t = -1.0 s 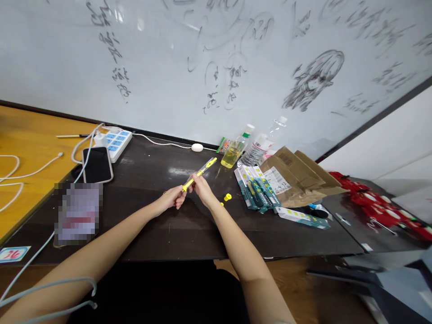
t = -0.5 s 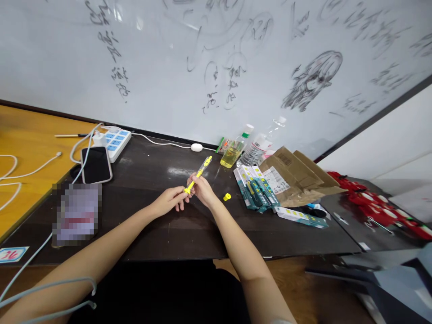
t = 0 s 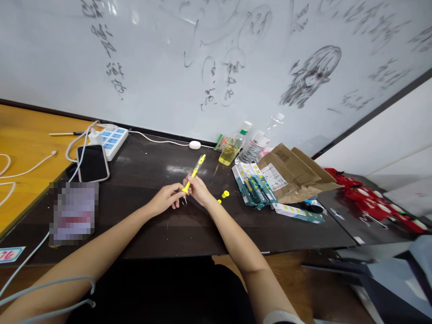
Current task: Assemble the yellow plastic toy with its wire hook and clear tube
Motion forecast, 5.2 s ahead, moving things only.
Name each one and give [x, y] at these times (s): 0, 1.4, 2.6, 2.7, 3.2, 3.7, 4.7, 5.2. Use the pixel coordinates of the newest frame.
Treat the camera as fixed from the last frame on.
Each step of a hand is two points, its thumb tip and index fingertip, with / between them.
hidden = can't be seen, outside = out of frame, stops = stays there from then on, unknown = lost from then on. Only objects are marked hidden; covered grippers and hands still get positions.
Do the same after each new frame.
yellow toy body with clear tube: [194, 174] [167, 162] [180, 173] [181, 173] [189, 184] stops
left hand: [185, 193]/[186, 196] [168, 170]/[171, 172] [177, 180]/[176, 184] [177, 181]/[176, 185] [185, 192]/[183, 194] stops
right hand: [188, 177]/[189, 181] [195, 182]/[192, 184] [187, 179]/[186, 178] [187, 180]/[187, 179] [209, 174]/[213, 175] stops

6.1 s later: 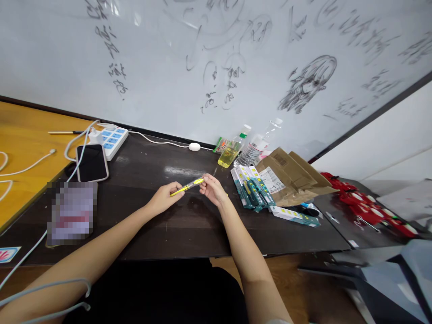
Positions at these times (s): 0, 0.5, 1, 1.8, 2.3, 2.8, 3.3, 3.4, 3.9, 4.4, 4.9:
larger yellow plastic cap: [224, 196] [224, 196] [220, 185] [212, 184] [210, 184] [211, 181] [209, 182] [209, 182] [208, 183] stops
right hand: [204, 179]/[204, 179] [220, 180]/[224, 184] [216, 185]/[220, 186] [214, 178]/[212, 181] [212, 179]/[210, 182] [212, 181]/[212, 177] [208, 183]/[210, 178] [208, 183]/[209, 178] [211, 179]/[213, 182] [209, 180]/[212, 185] [215, 176]/[213, 183]

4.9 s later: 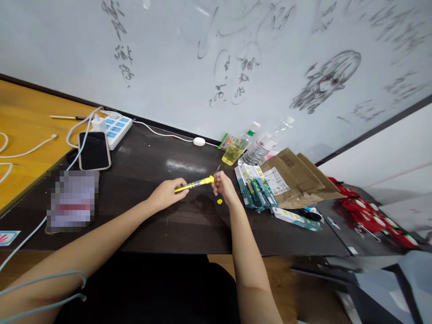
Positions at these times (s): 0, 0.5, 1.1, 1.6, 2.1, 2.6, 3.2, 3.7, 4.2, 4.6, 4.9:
small yellow plastic plug: [219, 201] [220, 200] [217, 179] [215, 184] [216, 186] [215, 186] [214, 186] [213, 182] [215, 182] [216, 184] [213, 181]
right hand: [219, 172]/[216, 180] [218, 203]/[221, 202] [216, 181]/[216, 178] [216, 178]/[216, 187] [217, 178]/[213, 179] [214, 178]/[217, 190] [214, 180]/[213, 179] [215, 180]/[215, 183] [216, 178]/[214, 184] [217, 177]/[217, 191] [214, 181]/[214, 183]

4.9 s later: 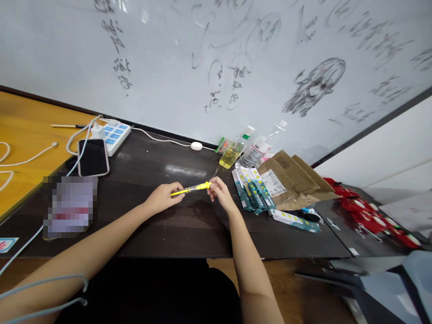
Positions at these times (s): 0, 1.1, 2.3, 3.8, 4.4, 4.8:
yellow toy body with clear tube: [189, 190] [190, 191] [190, 191] [190, 196] [197, 191] [198, 191]
larger yellow plastic cap: [205, 185] [205, 187] [205, 187] [204, 195] [215, 181] [214, 182]
small yellow plastic plug: [209, 184] [208, 186] [209, 186] hidden [221, 179] [220, 179]
left hand: [183, 196]/[182, 195] [183, 197]/[183, 196] [184, 198]/[183, 197] [184, 189]/[184, 192] [186, 194]/[189, 192] [189, 197]/[190, 199]
right hand: [211, 185]/[211, 186] [210, 184]/[210, 188] [210, 183]/[211, 191] [203, 189]/[202, 188] [212, 182]/[211, 181] [222, 177]/[217, 178]

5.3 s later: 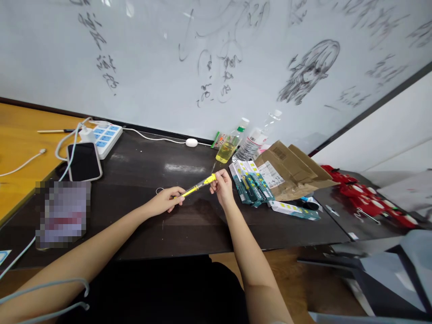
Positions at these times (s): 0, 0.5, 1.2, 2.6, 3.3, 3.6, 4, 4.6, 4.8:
yellow toy body with clear tube: [195, 188] [193, 194] [173, 213] [152, 184] [160, 192] [164, 194] [168, 203] stops
larger yellow plastic cap: [211, 179] [206, 182] [182, 191] [145, 163] [164, 166] [171, 171] [183, 182] stops
small yellow plastic plug: [215, 176] [210, 179] hidden [143, 158] [166, 160] [173, 164] [187, 177] stops
bent wire hook: [161, 191] [161, 191] [161, 191] [166, 193] [175, 190] [179, 188] [189, 192] stops
left hand: [185, 199]/[186, 196] [188, 203]/[188, 201] [187, 202]/[184, 178] [151, 166]/[148, 159] [168, 177]/[163, 160] [172, 182]/[169, 163] [181, 189]/[183, 185] [183, 191]/[183, 190] [183, 189]/[183, 190]
right hand: [216, 173]/[219, 178] [211, 175]/[214, 180] [184, 180]/[187, 185] [175, 194]/[172, 189] [167, 192]/[165, 193] [184, 189]/[187, 185] [193, 176]/[187, 173] [188, 181]/[184, 181] [189, 181]/[184, 181]

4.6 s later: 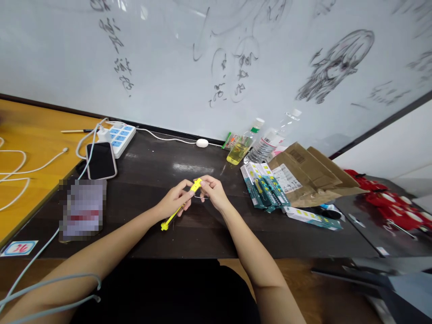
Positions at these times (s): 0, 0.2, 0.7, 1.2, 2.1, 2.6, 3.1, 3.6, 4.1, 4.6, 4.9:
yellow toy body with clear tube: [181, 205] [181, 206] [180, 205] [187, 200] [205, 184] [204, 185] [202, 186] [202, 190] [180, 202] [176, 202] [174, 199]
larger yellow plastic cap: [196, 185] [196, 186] [195, 185] [200, 182] [219, 173] [218, 174] [216, 176] [212, 178] [194, 183] [187, 181] [184, 180]
small yellow plastic plug: [200, 180] [200, 181] [199, 180] [203, 176] [224, 168] [222, 169] [219, 171] [215, 173] [197, 179] [190, 175] [187, 174]
bent wire hook: [200, 196] [200, 197] [199, 198] hidden hidden hidden hidden hidden [203, 193] [194, 186] [190, 188]
left hand: [194, 192]/[194, 191] [195, 191]/[195, 191] [195, 192]/[194, 190] [195, 190]/[197, 190] [197, 194]/[198, 197] [196, 194]/[196, 197] [196, 198]/[195, 199] [199, 198]/[197, 199] [193, 189]/[192, 187] [193, 190]/[188, 192] [189, 188]/[185, 191]
right hand: [200, 182]/[195, 182] [201, 182]/[195, 182] [200, 182]/[193, 182] [205, 178]/[199, 178] [225, 167]/[216, 164] [225, 168]/[216, 167] [224, 168]/[213, 171] [218, 170]/[207, 174] [206, 180]/[200, 176] [194, 189]/[195, 184] [192, 188]/[193, 192]

